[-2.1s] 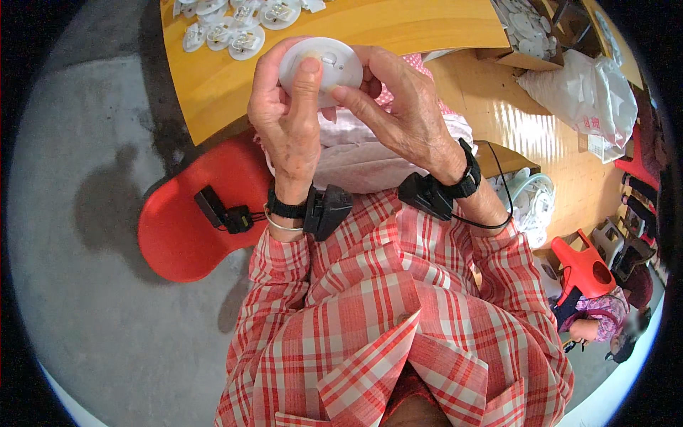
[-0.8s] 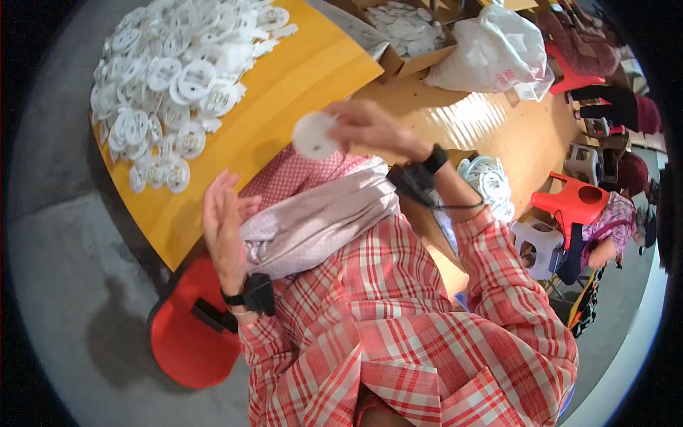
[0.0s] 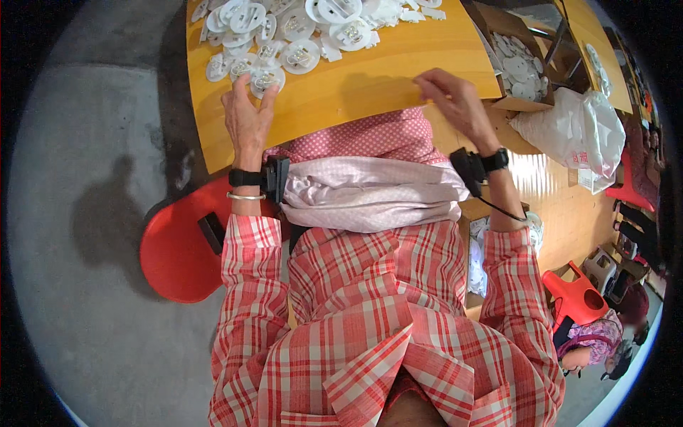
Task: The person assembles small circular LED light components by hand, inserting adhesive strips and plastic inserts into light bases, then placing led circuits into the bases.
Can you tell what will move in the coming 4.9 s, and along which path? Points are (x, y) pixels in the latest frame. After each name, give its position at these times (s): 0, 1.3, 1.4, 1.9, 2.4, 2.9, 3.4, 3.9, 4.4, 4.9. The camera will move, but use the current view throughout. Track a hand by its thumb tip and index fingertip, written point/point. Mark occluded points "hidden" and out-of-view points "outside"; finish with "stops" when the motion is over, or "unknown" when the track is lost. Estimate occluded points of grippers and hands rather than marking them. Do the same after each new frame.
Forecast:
round white plastic light base: (267, 80) (276, 105) (282, 105) (307, 116) (301, 113) (316, 118) (322, 120) (326, 120) (329, 116) (337, 121)
white rectangular battery cover: (330, 51) (346, 92) (348, 91) (345, 110) (367, 95) (356, 97) (325, 124) (327, 122) (327, 116) (334, 118)
left hand: (274, 88)/(251, 79) (274, 106)/(266, 99) (276, 107)/(268, 100) (320, 126)/(286, 99) (263, 114)/(305, 100) (267, 108)/(314, 99) (275, 103)/(328, 97) (281, 101)/(332, 95) (277, 107)/(322, 97) (326, 114)/(327, 97)
right hand: (425, 85)/(420, 78) (368, 117)/(366, 86) (362, 120)/(362, 87) (361, 124)/(355, 112) (376, 93)/(375, 88) (370, 97)/(371, 89) (343, 106)/(356, 93) (344, 109)/(354, 96) (356, 131)/(345, 109) (345, 140)/(359, 112)

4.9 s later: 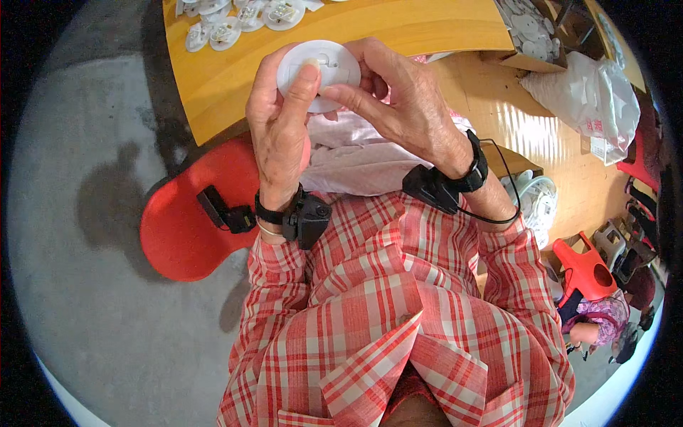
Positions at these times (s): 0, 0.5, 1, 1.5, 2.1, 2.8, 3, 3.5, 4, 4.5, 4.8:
round white plastic light base: (319, 75) (332, 76) (328, 81) (350, 85) hidden hidden hidden hidden hidden hidden hidden
round white plastic light base: (224, 33) (224, 33) (224, 33) (224, 33) (224, 33) (228, 34) (225, 49) (272, 73) (288, 79) (301, 72) (314, 72)
round white plastic light base: outside outside outside outside outside outside outside (355, 20) (351, 10) stops
white rectangular battery cover: (319, 73) (333, 74) (329, 78) hidden hidden hidden hidden hidden hidden hidden hidden
white rectangular battery cover: hidden hidden hidden hidden hidden hidden hidden hidden (374, 8) (363, 36) (348, 53)
left hand: (307, 69)/(309, 51) (323, 66)/(325, 51) (334, 66)/(331, 55) (349, 71)/(345, 62) (261, 75)/(270, 73) (240, 40)/(231, 30) (236, 52)/(226, 45) (267, 74)/(267, 65) (280, 81)/(283, 69) (254, 74)/(295, 58) (261, 70)/(303, 55)
right hand: (334, 97)/(348, 64) (348, 84)/(356, 73) (346, 95)/(349, 71) (367, 93)/(365, 64) (564, 35)/(557, 29) (392, 17)/(390, 0) (373, 11)/outside (380, 38)/(383, 27) (377, 2)/outside (369, 20)/(360, 21) (359, 41)/(352, 34)

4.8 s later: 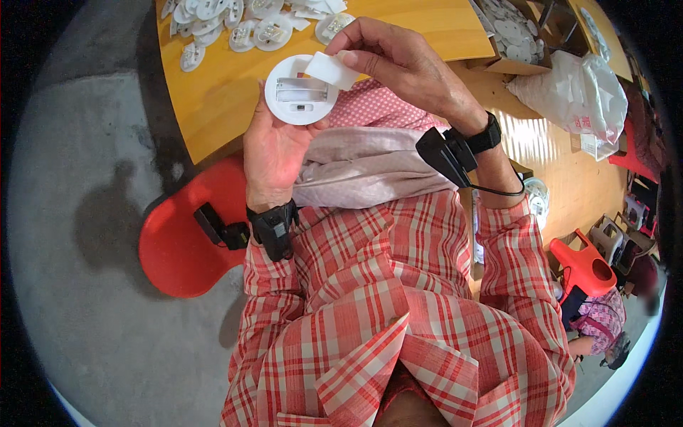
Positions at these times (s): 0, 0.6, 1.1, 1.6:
white rectangular battery cover: (332, 70) (308, 91) (306, 89) (302, 90)
left hand: (251, 89)/(291, 73) (250, 84)/(301, 65) (255, 83)/(304, 63) (253, 86)/(302, 69)
right hand: (341, 58)/(336, 52) (326, 79)/(324, 65) (323, 82)/(319, 64) (339, 87)/(314, 60)

